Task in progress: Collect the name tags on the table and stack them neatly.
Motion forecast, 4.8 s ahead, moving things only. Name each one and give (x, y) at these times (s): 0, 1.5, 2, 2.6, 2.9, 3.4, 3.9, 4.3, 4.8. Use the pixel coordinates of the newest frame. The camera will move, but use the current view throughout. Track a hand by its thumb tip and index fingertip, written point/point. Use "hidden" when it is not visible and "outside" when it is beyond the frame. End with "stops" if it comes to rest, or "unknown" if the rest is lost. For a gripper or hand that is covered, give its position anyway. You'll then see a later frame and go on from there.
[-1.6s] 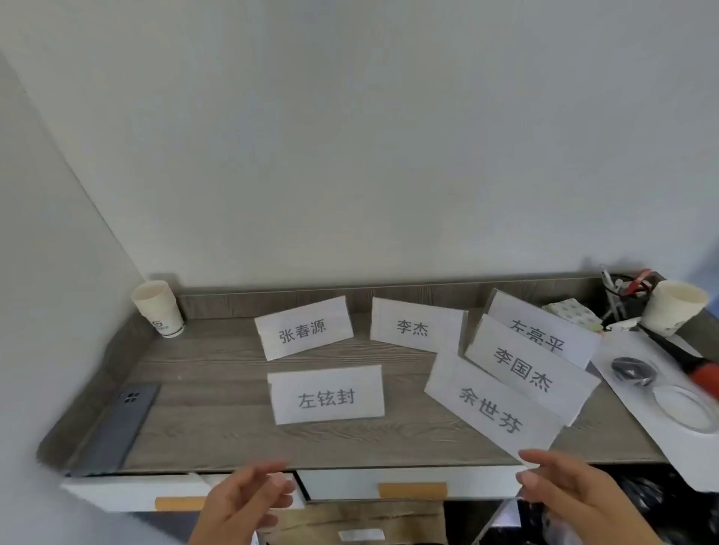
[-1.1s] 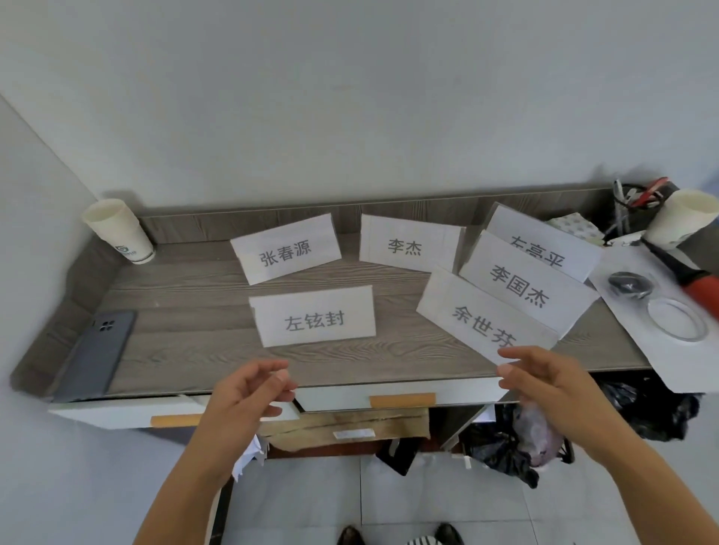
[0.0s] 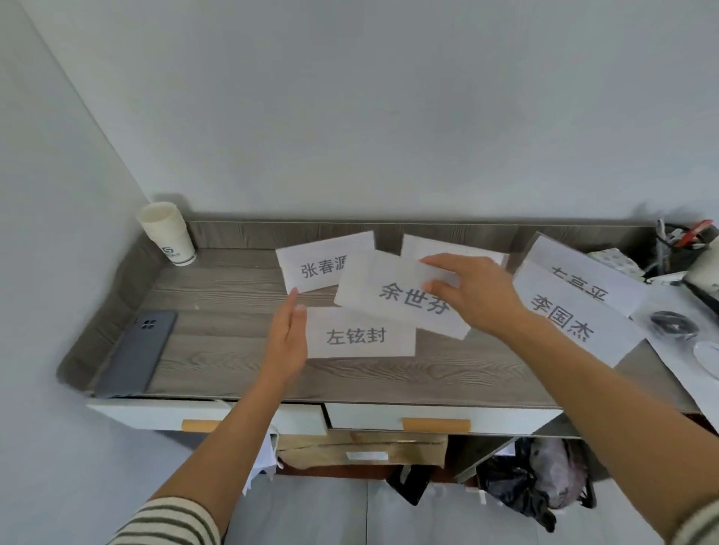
white name tag 余世芬: (402, 294) (361, 325) hidden hidden hidden hidden hidden hidden hidden
white name tag 张春源: (321, 262) (336, 239) (354, 320) (374, 316) (374, 316) hidden hidden hidden hidden
white name tag 李杰: (449, 249) (449, 249) (449, 249) (449, 249) (426, 238) (370, 308) (405, 307) stops
white name tag 李国杰: (574, 318) (574, 318) (574, 318) (574, 318) (574, 318) (574, 318) (574, 318) (552, 305) (426, 264)
left hand: (301, 305)/(298, 288) (308, 303)/(297, 285) (289, 284)/(309, 288) (319, 281)/(333, 291) (311, 274)/(331, 278) (304, 259)/(330, 269) (356, 268)/(367, 274) (368, 265)/(377, 278) (335, 238)/(366, 256)
right hand: (425, 281)/(421, 260) (363, 211)/(354, 207) (385, 295)/(379, 293) (452, 259)/(466, 236) (444, 235)/(451, 223) (383, 291)/(381, 276) (487, 258)/(498, 243) (550, 294)/(571, 281) (427, 256)/(427, 238)

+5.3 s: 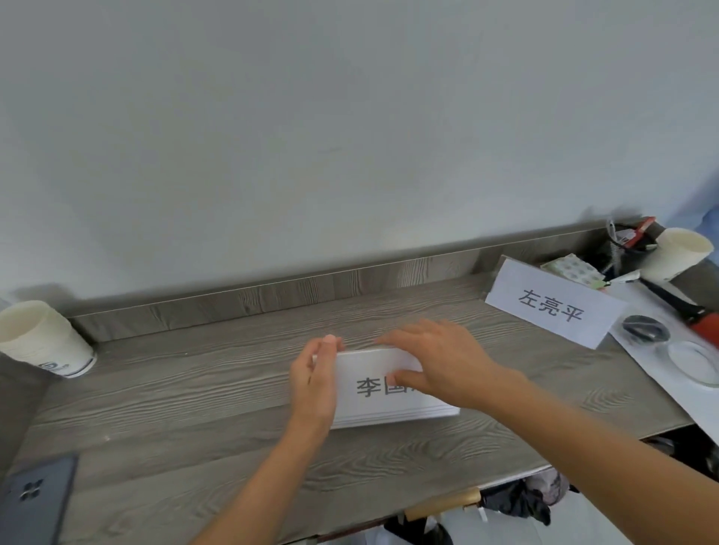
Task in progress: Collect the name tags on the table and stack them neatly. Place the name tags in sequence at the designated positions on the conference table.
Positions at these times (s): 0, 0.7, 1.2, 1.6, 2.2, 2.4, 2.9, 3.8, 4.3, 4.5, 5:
white name tag 左亮平: (554, 303) (563, 303) (546, 292) (432, 374) (418, 374) (412, 373) (432, 404) outside hidden hidden hidden
left hand: (333, 335)/(349, 344) (344, 329)/(349, 329) (299, 313)/(338, 323) (298, 319)/(331, 321) (321, 326)/(337, 354) (319, 327)/(335, 350) (342, 329)/(361, 342) outside unknown
right hand: (384, 373)/(372, 336) (562, 297)/(568, 279) (480, 275)/(464, 246) (404, 341)/(389, 318) (473, 336)/(466, 320) (446, 335)/(446, 321) (487, 357)/(481, 342) outside unknown

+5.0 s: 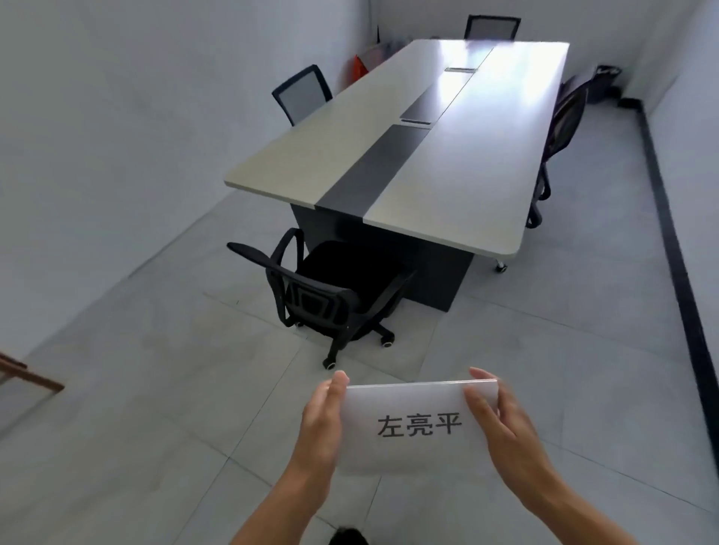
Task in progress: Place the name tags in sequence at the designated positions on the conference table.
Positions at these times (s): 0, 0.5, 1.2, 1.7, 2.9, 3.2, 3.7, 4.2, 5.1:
white name tag 左亮平: (417, 425) (453, 248) (490, 178) (484, 178) (404, 147) (389, 151) stops
left hand: (336, 370)/(358, 385) (411, 202)/(417, 222) (461, 153)/(464, 166) (468, 153)/(462, 166) (368, 176)/(357, 174) (368, 181)/(357, 179) (367, 183)/(356, 180) (367, 181)/(356, 180) (459, 174)/(458, 171)
right hand: (468, 391)/(464, 371) (478, 224)/(492, 223) (504, 166)/(517, 158) (497, 175)/(505, 172) (411, 139)/(411, 138) (394, 144)/(396, 143) (386, 144)/(387, 143) (399, 137)/(404, 134) (490, 172)/(492, 170)

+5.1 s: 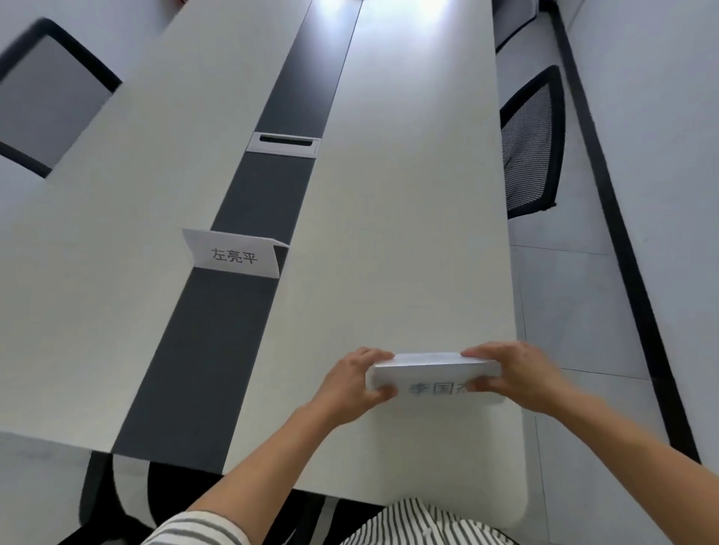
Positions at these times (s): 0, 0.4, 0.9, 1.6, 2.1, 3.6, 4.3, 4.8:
white name tag 李杰: hidden hidden (431, 392) outside outside outside outside outside
white name tag 李国杰: (434, 379) (424, 364) (313, 404) outside hidden outside outside outside
left hand: (397, 390)/(391, 354) (376, 350)/(367, 333) (270, 421)/(273, 408) outside unknown
right hand: (463, 387)/(460, 353) (463, 321)/(459, 331) (437, 390)/(427, 352) (319, 490)/(315, 432) outside outside outside outside

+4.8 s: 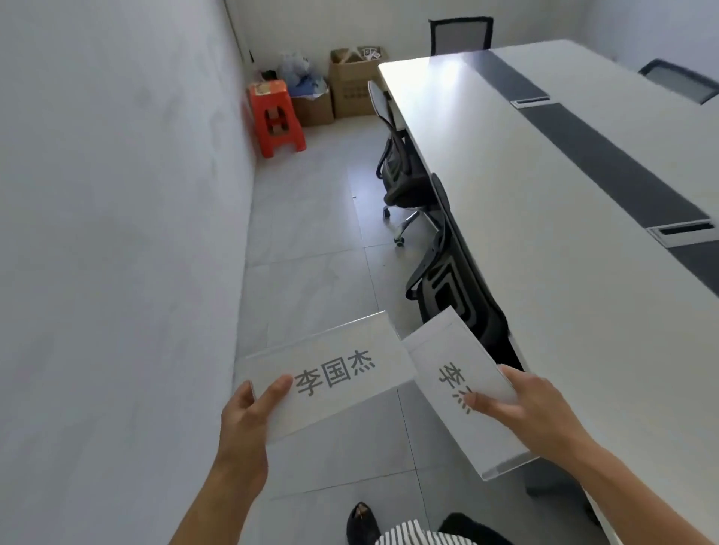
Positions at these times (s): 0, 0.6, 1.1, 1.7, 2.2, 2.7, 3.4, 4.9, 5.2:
white name tag 李杰: (467, 393) (494, 224) (541, 226) (609, 231) (635, 233) (637, 229) (646, 229) stops
white name tag 李国杰: (329, 375) (400, 188) (471, 156) (511, 192) (495, 195) (505, 189) (473, 169) (356, 76) (373, 73)
left hand: (293, 384)/(292, 375) (380, 153)/(377, 163) (457, 124)/(458, 126) (509, 151)/(505, 155) (497, 158)/(495, 163) (507, 151)/(505, 155) (465, 106)/(467, 117) (333, 35)/(336, 44) (360, 28)/(363, 37)
right hand: (466, 395)/(473, 390) (491, 205)/(497, 208) (537, 201)/(546, 209) (604, 208)/(622, 211) (631, 214)/(648, 213) (637, 204)/(667, 203) (502, 128)/(508, 129) (364, 34)/(368, 47) (372, 41)/(377, 43)

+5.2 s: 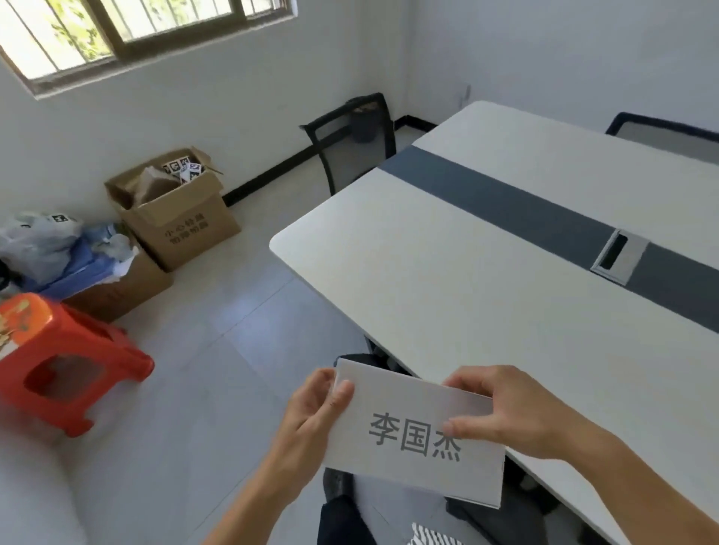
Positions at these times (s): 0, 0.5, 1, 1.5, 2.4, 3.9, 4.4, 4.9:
white name tag 李国杰: (416, 434) (456, 345) (549, 292) (559, 275) (572, 275) (572, 275) hidden hidden
left hand: (349, 385)/(360, 388) (426, 249)/(435, 264) (431, 273)/(426, 265) (430, 283)/(423, 270) (431, 282)/(425, 267) outside unknown
right hand: (441, 430)/(440, 407) (446, 303)/(456, 299) (551, 263)/(564, 257) (560, 248)/(568, 242) (563, 255)/(568, 254) outside unknown

